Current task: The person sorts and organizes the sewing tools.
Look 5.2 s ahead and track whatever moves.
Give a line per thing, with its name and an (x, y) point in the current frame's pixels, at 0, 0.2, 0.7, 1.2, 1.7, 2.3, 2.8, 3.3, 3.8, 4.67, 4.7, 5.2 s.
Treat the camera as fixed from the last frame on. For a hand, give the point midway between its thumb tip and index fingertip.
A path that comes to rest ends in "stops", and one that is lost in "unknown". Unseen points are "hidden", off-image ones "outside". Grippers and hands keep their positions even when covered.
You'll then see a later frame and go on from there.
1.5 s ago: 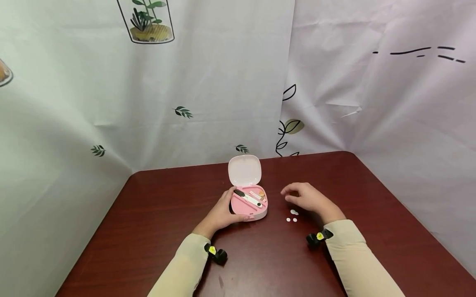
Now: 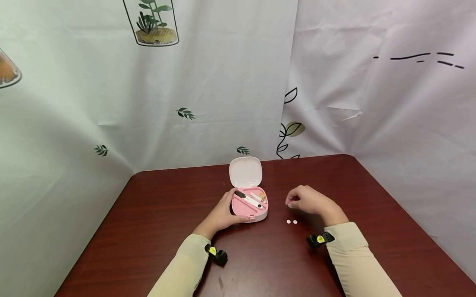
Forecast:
small silver needle threader: (289, 206) (287, 206) (267, 205) hidden hidden hidden hidden hidden hidden hidden hidden hidden
right hand: (287, 207) (282, 205) (263, 203) (261, 202) (251, 201) (247, 205) (246, 208) (248, 212) (251, 214) stops

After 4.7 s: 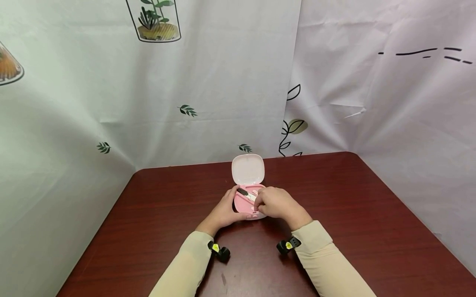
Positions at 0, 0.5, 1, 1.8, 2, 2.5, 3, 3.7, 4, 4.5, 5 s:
right hand: (255, 211) (255, 211) (257, 205) (288, 209) (291, 219) (292, 219) (286, 212) (257, 207) (253, 209) (250, 213) (246, 212)

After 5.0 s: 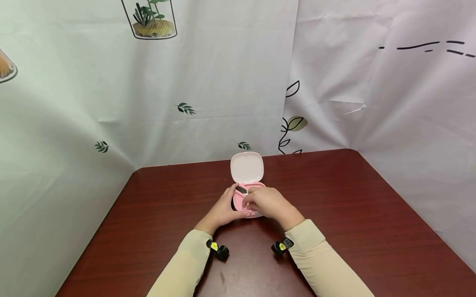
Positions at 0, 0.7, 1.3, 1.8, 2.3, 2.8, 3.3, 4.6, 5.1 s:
right hand: (244, 211) (243, 212) (241, 212) (246, 209) (249, 208) (278, 198) (297, 221) (241, 208) (239, 211)

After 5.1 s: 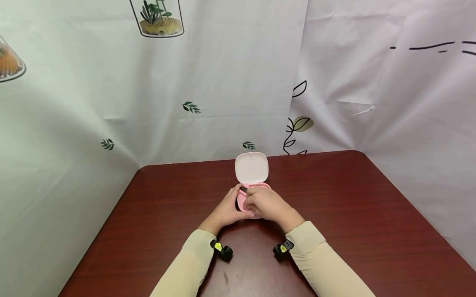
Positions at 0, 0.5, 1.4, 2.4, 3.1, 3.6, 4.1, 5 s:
pink sewing kit case with hinged lid: (252, 186) (252, 186) (252, 186) (252, 186) (255, 200) (252, 199) stops
left hand: (246, 199) (247, 200) (246, 200) (246, 199) (242, 194) (234, 175) (237, 177) (241, 183)
right hand: (244, 212) (248, 211) (252, 207) (256, 202) (272, 169) (271, 166) (268, 175) (263, 181)

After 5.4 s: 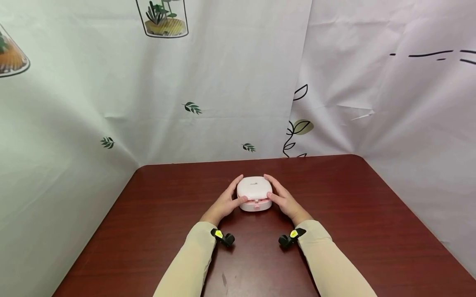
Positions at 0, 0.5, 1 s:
pink sewing kit case with hinged lid: (254, 194) (255, 194) (255, 183)

